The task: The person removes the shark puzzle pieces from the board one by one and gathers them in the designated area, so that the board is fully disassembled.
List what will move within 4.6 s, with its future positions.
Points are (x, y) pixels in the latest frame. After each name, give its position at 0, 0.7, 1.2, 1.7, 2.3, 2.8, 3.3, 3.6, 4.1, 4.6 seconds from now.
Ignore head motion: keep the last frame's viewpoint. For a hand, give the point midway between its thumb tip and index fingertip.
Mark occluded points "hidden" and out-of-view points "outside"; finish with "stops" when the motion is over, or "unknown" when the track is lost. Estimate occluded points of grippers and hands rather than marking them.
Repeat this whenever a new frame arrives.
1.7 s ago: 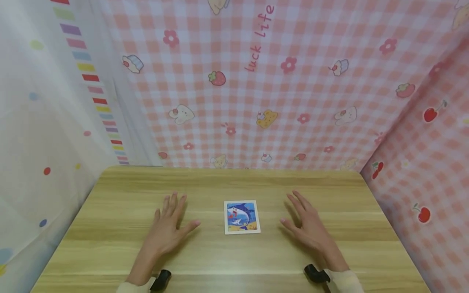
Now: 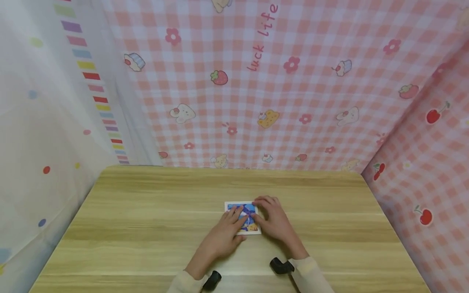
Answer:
light blue corner puzzle piece: (250, 208) (250, 208) (250, 208) (250, 208) (250, 208) (251, 209) (254, 208) (254, 209) (269, 208) (284, 207)
right hand: (251, 206) (250, 206) (250, 207) (250, 207) (250, 207) (251, 206) (251, 206) (252, 206) (266, 204) (282, 202)

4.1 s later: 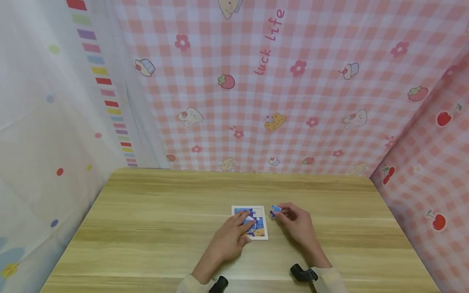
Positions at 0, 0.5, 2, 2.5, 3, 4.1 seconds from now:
light blue corner puzzle piece: (276, 211) (291, 210) (315, 208) (314, 209) hidden (315, 209)
right hand: (273, 207) (289, 205) (313, 203) (312, 203) (303, 204) (260, 206)

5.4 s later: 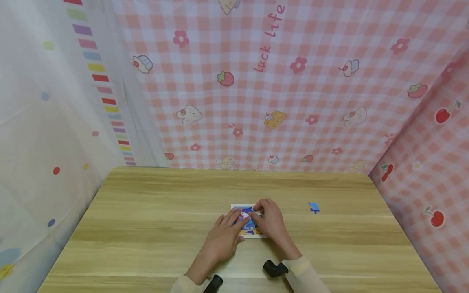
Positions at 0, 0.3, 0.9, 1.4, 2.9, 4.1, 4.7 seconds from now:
dark blue shark-fin puzzle piece: (247, 211) (247, 211) (248, 210) (259, 208) (294, 206) (299, 207) (299, 206)
right hand: (251, 209) (251, 209) (250, 208) (260, 206) (295, 201) stops

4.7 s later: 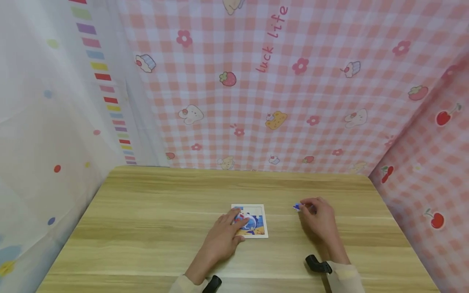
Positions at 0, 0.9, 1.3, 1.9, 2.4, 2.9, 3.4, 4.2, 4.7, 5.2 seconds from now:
left hand: (245, 224) (240, 226) (237, 224) stops
right hand: (297, 202) (276, 207) (263, 207) (245, 207) (238, 210) stops

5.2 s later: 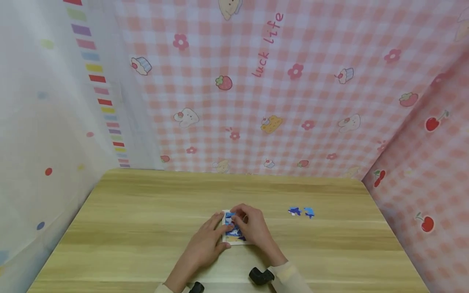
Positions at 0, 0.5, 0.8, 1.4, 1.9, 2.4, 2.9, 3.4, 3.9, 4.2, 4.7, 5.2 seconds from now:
blue and white corner puzzle piece: (230, 216) (239, 214) (249, 215) (265, 213) (274, 210) (280, 209) stops
left hand: (231, 230) (231, 230) (231, 230) (231, 230) (230, 230) (230, 230) (230, 230) (230, 230) (229, 230) (234, 233) (239, 236) (239, 236)
right hand: (232, 211) (240, 209) (249, 209) (266, 206) (275, 204) (281, 203) (281, 204) (282, 201) (271, 204) (265, 207) (255, 215) (248, 221)

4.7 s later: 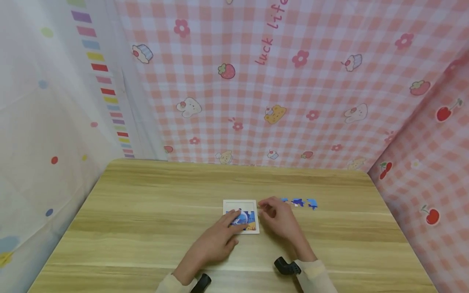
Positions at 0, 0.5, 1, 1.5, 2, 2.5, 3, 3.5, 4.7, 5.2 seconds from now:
blue puzzle piece with dark stripe: (251, 216) (251, 216) (251, 216) (251, 216) (254, 212) (265, 210) (281, 209) (294, 209) (313, 214) (314, 214)
right hand: (257, 206) (251, 212) (251, 211) (251, 211) (256, 207) (267, 205) (283, 204) (297, 204) (313, 208) (313, 209)

